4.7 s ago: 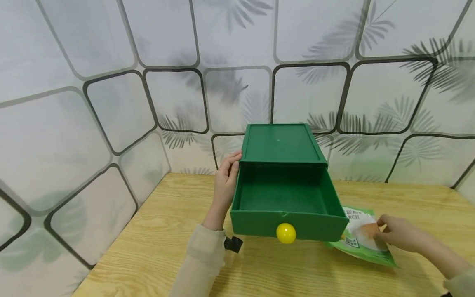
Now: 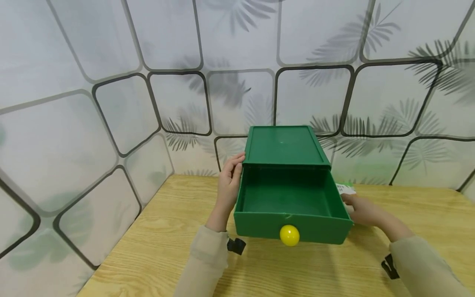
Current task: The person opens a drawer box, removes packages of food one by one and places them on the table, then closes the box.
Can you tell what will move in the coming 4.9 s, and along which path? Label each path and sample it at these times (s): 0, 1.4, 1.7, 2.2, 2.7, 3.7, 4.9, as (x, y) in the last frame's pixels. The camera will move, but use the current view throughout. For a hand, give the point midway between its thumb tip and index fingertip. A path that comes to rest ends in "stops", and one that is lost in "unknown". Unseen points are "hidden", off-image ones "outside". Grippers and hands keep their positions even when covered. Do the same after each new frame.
green and white starch packet: (345, 193) (353, 204) stops
right hand: (333, 205) (342, 176) (345, 179) (335, 201) (305, 234) (281, 248) (282, 240)

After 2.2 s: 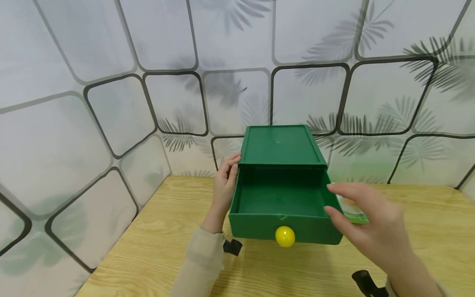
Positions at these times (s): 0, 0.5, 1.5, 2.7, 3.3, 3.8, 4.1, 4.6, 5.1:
green drawer with yellow knob: (284, 209) (284, 209) (285, 209) (285, 205) (284, 196) (284, 187) (283, 183) (283, 179) (283, 177)
right hand: (330, 200) (300, 234) (275, 248) (277, 240) (279, 225) (278, 212) (275, 202) (276, 195) (277, 193)

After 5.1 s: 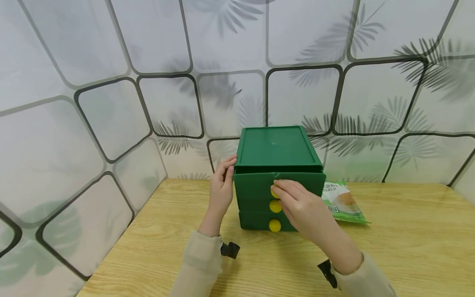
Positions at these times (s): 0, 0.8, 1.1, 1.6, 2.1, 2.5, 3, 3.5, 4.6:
right hand: (273, 195) (275, 193) (276, 192) (276, 192) (275, 192) (274, 192) (273, 200) (271, 206) (271, 208)

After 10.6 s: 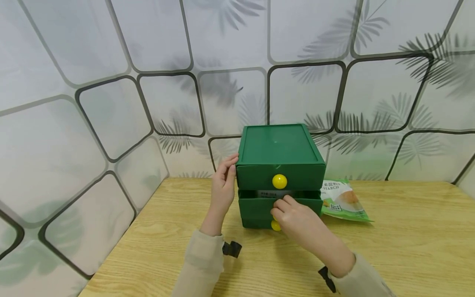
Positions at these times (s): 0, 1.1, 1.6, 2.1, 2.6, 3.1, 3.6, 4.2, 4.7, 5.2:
green drawer with yellow knob: (279, 206) (280, 210) (280, 211) (280, 213) (280, 215) (281, 217) stops
right hand: (277, 217) (277, 223) (277, 226) (277, 230) (277, 233) (277, 237) (277, 238) (276, 238) stops

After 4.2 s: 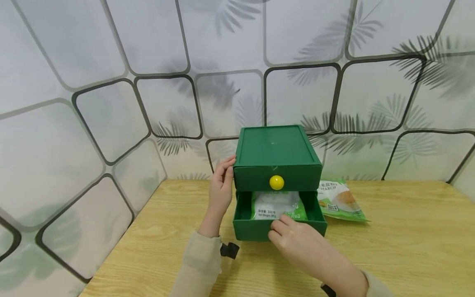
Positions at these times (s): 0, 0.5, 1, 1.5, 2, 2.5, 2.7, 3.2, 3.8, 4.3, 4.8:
green drawer with yellow knob: (278, 219) (278, 219) (279, 221) (279, 226) (280, 228) (279, 229) (281, 232) (280, 234) stops
right hand: (274, 239) (274, 239) (275, 243) (275, 250) (274, 256) (273, 260) (274, 262) (271, 269) (267, 283) stops

